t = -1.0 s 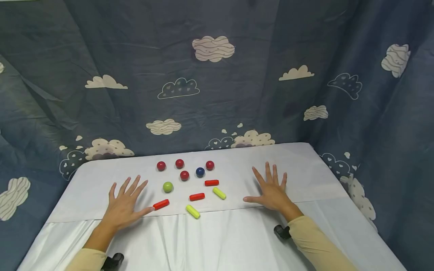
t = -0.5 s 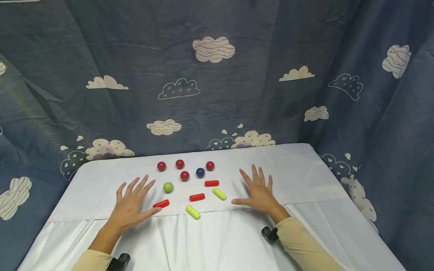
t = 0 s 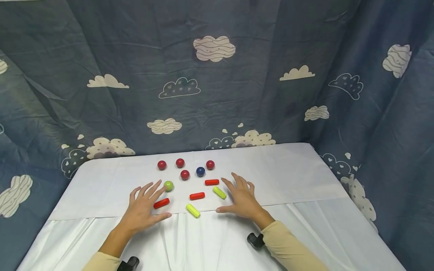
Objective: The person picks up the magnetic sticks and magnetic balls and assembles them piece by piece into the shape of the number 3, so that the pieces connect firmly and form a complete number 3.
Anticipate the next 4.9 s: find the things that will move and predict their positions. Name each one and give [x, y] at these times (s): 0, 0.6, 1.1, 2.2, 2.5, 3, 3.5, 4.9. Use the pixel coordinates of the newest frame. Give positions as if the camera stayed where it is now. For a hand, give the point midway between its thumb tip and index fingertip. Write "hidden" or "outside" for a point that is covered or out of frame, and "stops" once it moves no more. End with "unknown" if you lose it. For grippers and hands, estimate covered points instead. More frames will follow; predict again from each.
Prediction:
yellow magnetic stick: [193, 211] [193, 211] [193, 211] [195, 216] [195, 221] [198, 230] [198, 236] [198, 238]
left hand: [176, 199] [187, 206] [192, 208] [195, 213] [199, 220] [203, 229] [204, 237] [203, 238]
right hand: [225, 193] [205, 206] [200, 215] [204, 216] [205, 220] [208, 230] [209, 236] [214, 223]

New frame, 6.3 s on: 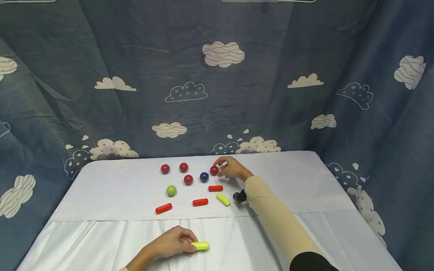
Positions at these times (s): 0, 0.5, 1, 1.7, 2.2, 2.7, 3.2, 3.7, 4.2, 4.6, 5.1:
red magnetic ball: [214, 171] [215, 170] [215, 170] [224, 171] [226, 180] [227, 198] [225, 220] [221, 234] [218, 240] stops
right hand: [222, 170] [220, 170] [219, 171] [228, 170] [229, 179] [230, 198] [229, 219] [226, 234] [222, 240] stops

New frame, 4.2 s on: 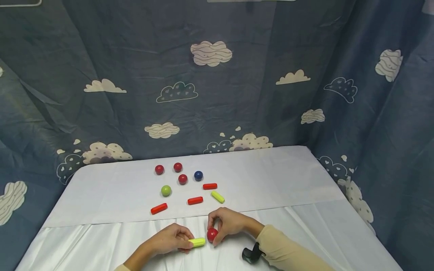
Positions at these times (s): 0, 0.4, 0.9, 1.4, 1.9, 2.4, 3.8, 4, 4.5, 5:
green magnetic ball: [166, 191] [166, 191] [166, 191] [166, 191] [166, 191] [166, 191] [167, 190] [165, 189] [162, 187] [166, 206]
left hand: [201, 242] [201, 241] [202, 240] [202, 239] [201, 240] [193, 232] [174, 190] [173, 188] [172, 186] [176, 205]

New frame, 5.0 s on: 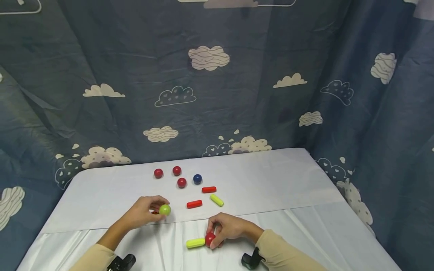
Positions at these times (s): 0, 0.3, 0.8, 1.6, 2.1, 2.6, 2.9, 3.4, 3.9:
green magnetic ball: [165, 210] [172, 225] [174, 242] [178, 244] [180, 244] [180, 244] [180, 243] [182, 241] [181, 238]
left hand: [175, 209] [181, 226] [184, 241] [189, 244] [190, 243] [191, 243] [193, 242] [204, 241] [204, 240]

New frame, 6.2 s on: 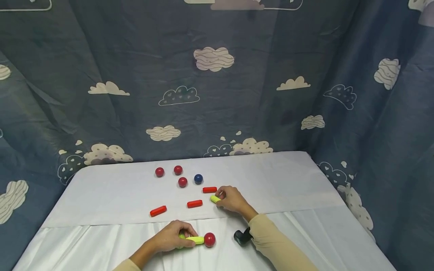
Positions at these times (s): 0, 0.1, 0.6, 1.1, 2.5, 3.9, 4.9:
yellow magnetic stick: [216, 200] [217, 200] [218, 201] [214, 210] [209, 222] stops
right hand: [222, 199] [223, 199] [222, 196] [218, 206] [212, 218] [213, 191] [202, 180]

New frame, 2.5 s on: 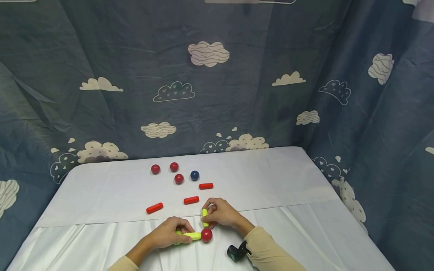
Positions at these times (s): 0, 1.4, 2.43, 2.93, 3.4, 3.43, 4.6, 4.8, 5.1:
blue magnetic ball: [195, 175] [195, 175] [193, 176] [194, 175] [197, 177] [197, 177] [203, 200] stops
right hand: [209, 214] [210, 187] [199, 176] [199, 176] [199, 179] [199, 179] [205, 200] stops

